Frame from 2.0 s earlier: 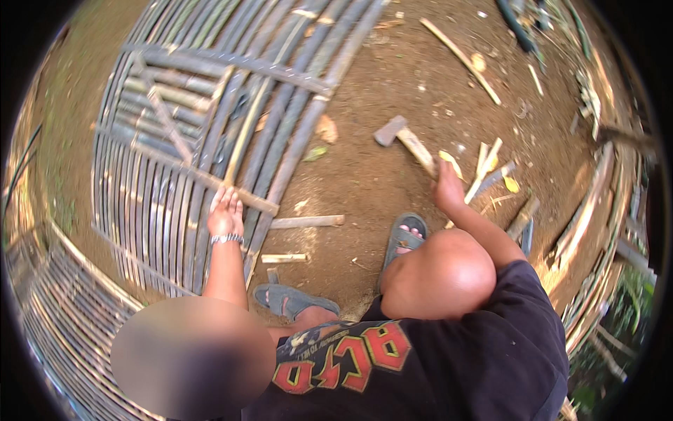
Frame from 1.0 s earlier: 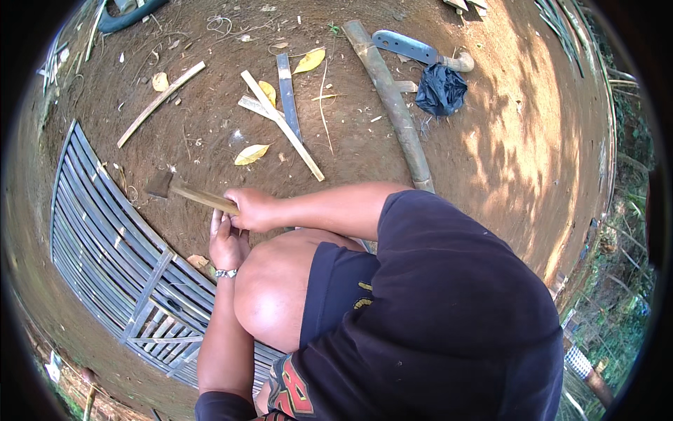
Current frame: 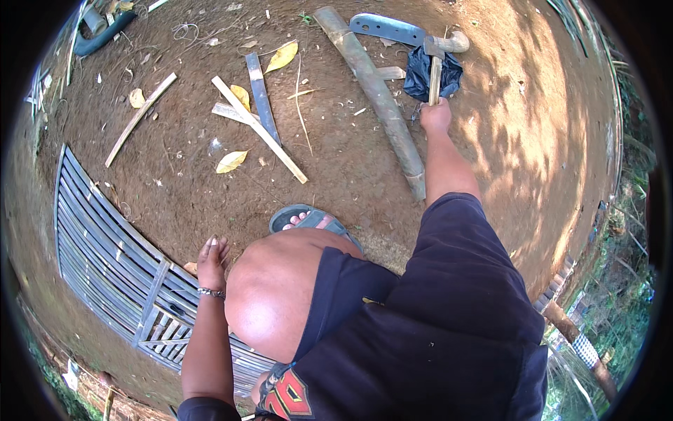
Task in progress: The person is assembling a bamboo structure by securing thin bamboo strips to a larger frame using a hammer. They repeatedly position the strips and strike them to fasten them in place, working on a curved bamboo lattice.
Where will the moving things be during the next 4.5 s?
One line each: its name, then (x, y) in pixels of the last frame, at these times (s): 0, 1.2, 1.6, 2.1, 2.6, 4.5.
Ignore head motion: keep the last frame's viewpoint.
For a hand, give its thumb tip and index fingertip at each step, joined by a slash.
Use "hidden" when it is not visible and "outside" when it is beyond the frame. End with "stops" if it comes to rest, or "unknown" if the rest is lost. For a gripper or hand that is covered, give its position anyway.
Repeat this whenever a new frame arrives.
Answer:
wooden-handled hatchet hammer: (435, 74) (341, 85) (435, 71) (429, 72) (444, 67) (284, 101)
left hand: (213, 241)/(215, 235) (238, 179)/(251, 177) (213, 231)/(218, 231) (237, 236)/(241, 235) (256, 250)/(261, 253) (252, 217)/(254, 208)
right hand: (422, 104)/(434, 101) (341, 127)/(350, 122) (423, 105)/(432, 104) (420, 104)/(431, 105) (430, 94)/(445, 98) (293, 149)/(293, 128)

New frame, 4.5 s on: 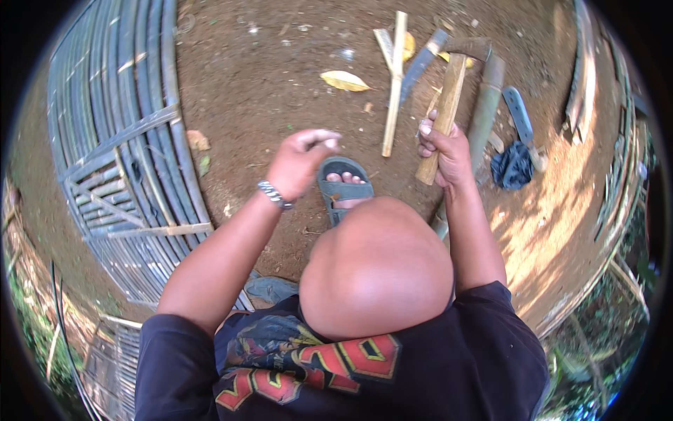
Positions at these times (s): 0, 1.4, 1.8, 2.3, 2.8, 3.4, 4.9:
wooden-handled hatchet hammer: (451, 95) (196, 125) (229, 131) (220, 177) (143, 175) stops
left hand: (332, 146)/(332, 139) (184, 190)/(185, 188) (136, 194)/(138, 195) (135, 187)/(136, 187) (137, 183)/(140, 183) (140, 181)/(142, 183) (127, 191)/(120, 189)
right hand: (422, 130)/(429, 116) (215, 167)/(218, 148) (268, 162)/(260, 147) (251, 211)/(248, 195) (179, 197)/(169, 180) (161, 179)/(149, 167) (165, 176)/(150, 167)

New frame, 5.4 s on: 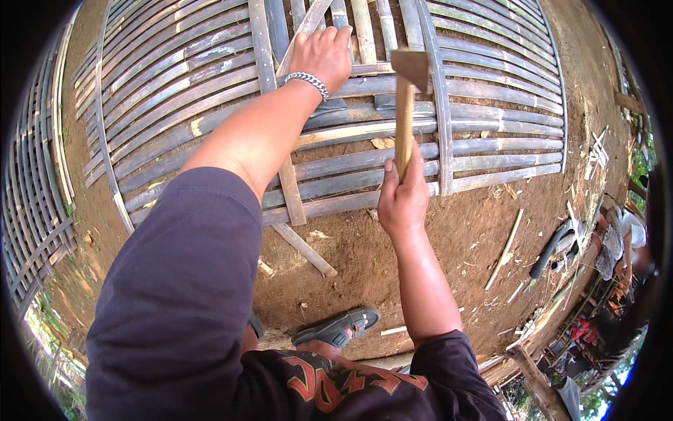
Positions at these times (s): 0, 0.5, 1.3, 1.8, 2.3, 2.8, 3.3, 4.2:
wooden-handled hatchet hammer: (406, 105) (401, 109) (380, 109) (402, 98) (457, 140) (393, 107) (500, 149) (410, 165)
left hand: (341, 47)/(345, 30) (343, 47)/(347, 31) (344, 51)/(349, 35) (341, 50)/(345, 37) (346, 49)/(346, 44) (343, 48)/(343, 46) (345, 48)/(345, 45) (324, 36)/(324, 22)
right hand: (388, 167)/(408, 140) (384, 162)/(403, 136) (382, 164)/(399, 138) (385, 159)/(404, 134) (393, 164)/(411, 144) (387, 161)/(397, 154) (403, 157)/(409, 155) (379, 215)/(390, 210)

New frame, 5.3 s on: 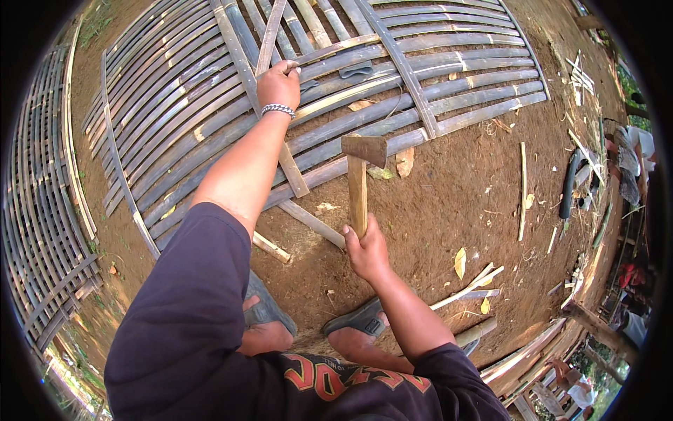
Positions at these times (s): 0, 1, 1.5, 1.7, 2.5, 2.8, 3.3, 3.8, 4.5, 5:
wooden-handled hatchet hammer: (357, 181) (334, 105) (321, 91) (328, 87) (331, 88) (344, 81) (330, 95) (347, 79) (340, 94) (403, 105)
left hand: (298, 71)/(294, 67) (305, 75)/(301, 75) (304, 78)/(302, 77) (302, 78)/(301, 77) (301, 80)/(302, 78) (279, 86)/(269, 63) (283, 90)/(271, 64) stops
right hand: (346, 227)/(357, 221) (337, 156)/(345, 141) (333, 137)/(342, 115) (332, 138)/(342, 115) (339, 139)/(349, 116) (335, 139)/(348, 112) (336, 144)/(347, 118) (336, 140)/(349, 112) (336, 139)/(345, 126) (328, 134)/(338, 128)

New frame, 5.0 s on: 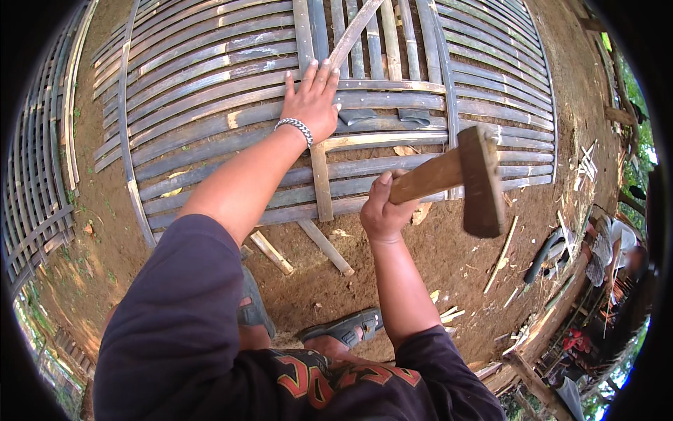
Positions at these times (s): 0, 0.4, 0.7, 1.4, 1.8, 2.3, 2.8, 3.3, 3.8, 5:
wooden-handled hatchet hammer: (447, 174) (432, 177) (442, 319) (363, 383) (369, 380) (378, 371) (377, 369) (425, 354) (441, 292) (408, 300)
left hand: (335, 103)/(332, 71) (333, 105)/(332, 72) (320, 101)/(316, 68) (405, 248)/(405, 250) (382, 265)/(383, 258) (376, 253)/(376, 242) (374, 268)/(374, 257) (399, 324)/(402, 315) (406, 317)/(408, 312) (392, 92)/(388, 87)
right hand: (371, 173)/(380, 168) (412, 227)/(420, 222) (427, 344)/(433, 340) (344, 372)/(340, 374) (352, 369)/(350, 372) (360, 368)/(359, 370) (359, 366)/(358, 368) (400, 352)/(399, 352) (408, 320)/(410, 318) (392, 334)/(396, 334)

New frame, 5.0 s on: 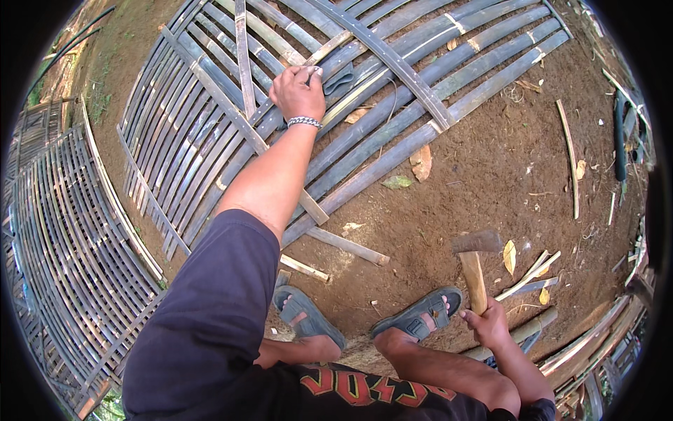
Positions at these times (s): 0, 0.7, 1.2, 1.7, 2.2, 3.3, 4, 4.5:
wooden-handled hatchet hammer: (472, 266) (408, 134) (365, 93) (348, 83) (356, 75) (351, 85) (355, 84) (429, 47)
left hand: (319, 73)/(314, 72) (328, 75)/(323, 73) (327, 74)/(323, 72) (327, 75)/(324, 73) (327, 75)/(323, 73) (337, 98)/(307, 75) unknown
right hand: (461, 314)/(468, 312) (399, 204)/(407, 178) (371, 153)/(380, 125) (371, 138)/(375, 107) (378, 134)/(380, 103) (375, 138)/(380, 109) (381, 139)/(389, 113) (382, 119)/(392, 111)

